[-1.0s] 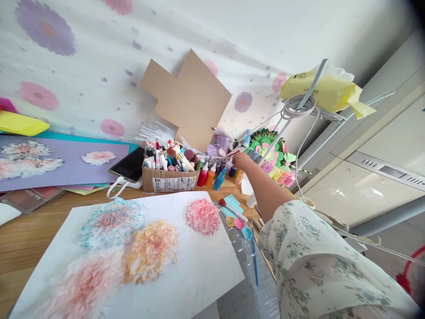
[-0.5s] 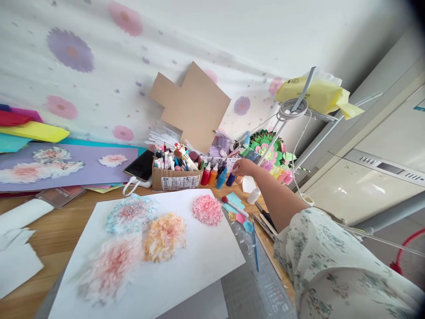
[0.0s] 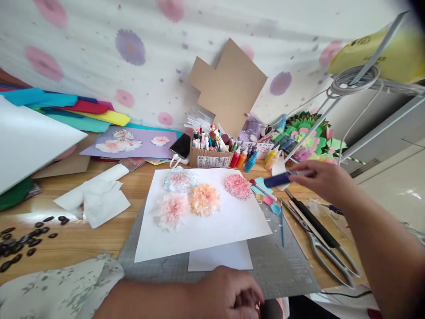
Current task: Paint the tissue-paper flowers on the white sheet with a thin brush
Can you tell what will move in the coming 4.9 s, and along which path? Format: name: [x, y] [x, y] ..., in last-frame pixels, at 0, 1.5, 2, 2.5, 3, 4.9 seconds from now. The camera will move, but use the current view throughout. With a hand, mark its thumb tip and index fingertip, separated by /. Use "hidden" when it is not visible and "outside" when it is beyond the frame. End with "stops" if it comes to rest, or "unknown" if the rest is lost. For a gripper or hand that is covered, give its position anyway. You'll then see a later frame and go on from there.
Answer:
dark blue paint bottle: [276, 180] [239, 264] [244, 263] [242, 269] [240, 267] [244, 302]
clear nozzle cap with blue paint inside: [297, 174] [250, 233] [256, 232] [256, 239] [270, 257] outside
clear flower-shaped paint palette: [269, 209] [264, 209] [272, 225] stops
left hand: outside/[261, 303] [245, 255]/[250, 261] [253, 263]/[254, 262] [251, 266]/[252, 266] [253, 276]/[245, 263] outside/[260, 304]
right hand: [288, 173]/[292, 171] [269, 232]/[271, 227] [291, 252]/[290, 256] [290, 261]/[284, 256] [284, 290]/[266, 251] outside

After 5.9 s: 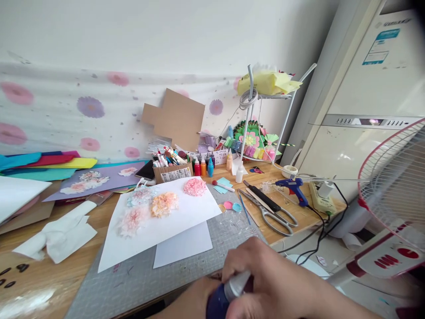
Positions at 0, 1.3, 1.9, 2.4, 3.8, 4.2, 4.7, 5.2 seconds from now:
dark blue paint bottle: [217, 302] [222, 239] [223, 229] [227, 225] [224, 224] stops
clear nozzle cap with blue paint inside: [237, 285] [235, 231] [258, 211] [263, 210] [266, 209] [272, 206] [285, 204] [287, 205]
left hand: outside [235, 248]/[228, 242] [226, 235]/[224, 225] [227, 231]/[225, 222] [225, 226]/[220, 226] [227, 225]/[223, 223] [227, 226]/[221, 219] [228, 226]/[220, 218]
right hand: outside/[223, 300] [236, 234]/[228, 233] [254, 214]/[251, 211] [259, 208]/[257, 207] [259, 214]/[257, 207] [271, 208]/[262, 202] [283, 204]/[282, 202] [285, 206]/[284, 202]

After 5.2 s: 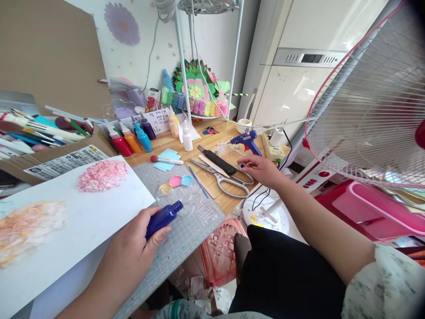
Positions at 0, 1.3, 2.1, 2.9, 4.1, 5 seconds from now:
dark blue paint bottle: [163, 218] [163, 218] [162, 221] [161, 224] [170, 220] [152, 247]
flat wooden knife: [202, 183] [202, 183] [220, 172] [217, 177] [233, 221] [204, 247]
left hand: [167, 223]/[160, 212] [166, 224]/[161, 214] [167, 224]/[163, 215] [166, 228]/[164, 217] [173, 225]/[170, 217] [167, 265]/[175, 249]
right hand: [239, 168]/[238, 163] [208, 172]/[211, 163] [202, 192]/[203, 189] [200, 198]/[200, 197] [212, 219]/[205, 218] [199, 225]/[199, 223]

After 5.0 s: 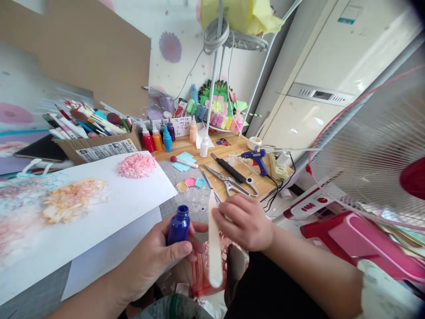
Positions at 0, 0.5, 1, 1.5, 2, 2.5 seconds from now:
dark blue paint bottle: [179, 228] [186, 231] [191, 230] [202, 229] stops
clear nozzle cap with blue paint inside: [250, 181] [252, 178] [254, 176] [205, 221] [201, 236] [203, 229]
flat wooden knife: [214, 239] [196, 234] [195, 230] [196, 211] stops
left hand: [193, 242]/[193, 235] [199, 252]/[201, 243] [203, 254]/[200, 246] [207, 251]/[201, 241] [208, 253]/[202, 241] [208, 253]/[201, 245]
right hand: [218, 218]/[217, 217] [240, 179]/[241, 169] [246, 176]/[247, 171] [207, 246]/[200, 221] [203, 243]/[191, 233] [196, 251]/[196, 227]

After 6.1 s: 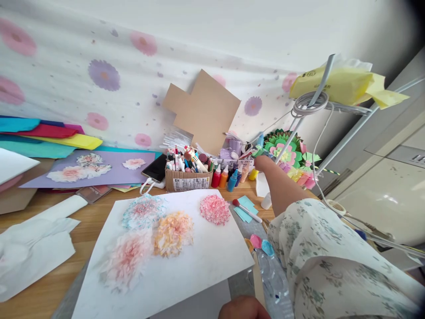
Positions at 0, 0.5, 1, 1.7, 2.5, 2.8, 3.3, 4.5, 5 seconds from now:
flat wooden knife: hidden [260, 289] [259, 290] [269, 292] [282, 293] [276, 304] [274, 310] hidden hidden
yellow paint bottle: [253, 175] [251, 185] [259, 213] outside outside outside outside outside outside
clear nozzle cap with yellow paint inside: hidden hidden hidden [336, 317] outside outside outside hidden hidden
right hand: [250, 168]/[253, 165] [252, 177]/[254, 174] unknown

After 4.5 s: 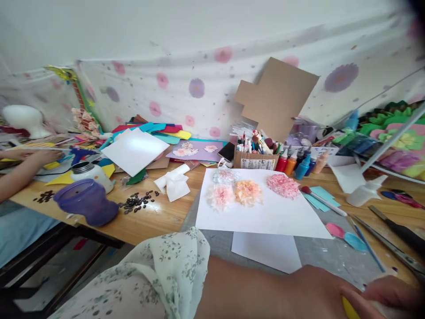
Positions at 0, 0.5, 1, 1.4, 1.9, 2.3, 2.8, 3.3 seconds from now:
flat wooden knife: hidden hidden [358, 269] [376, 262] [354, 271] [358, 274] [358, 274] [363, 284]
yellow paint bottle: [350, 308] [357, 317] [336, 295] [339, 296] [333, 281] [335, 283] [337, 283] [342, 289]
left hand: outside outside outside outside [366, 316]/[337, 297] outside/[348, 308] outside/[352, 311] outside/[364, 317]

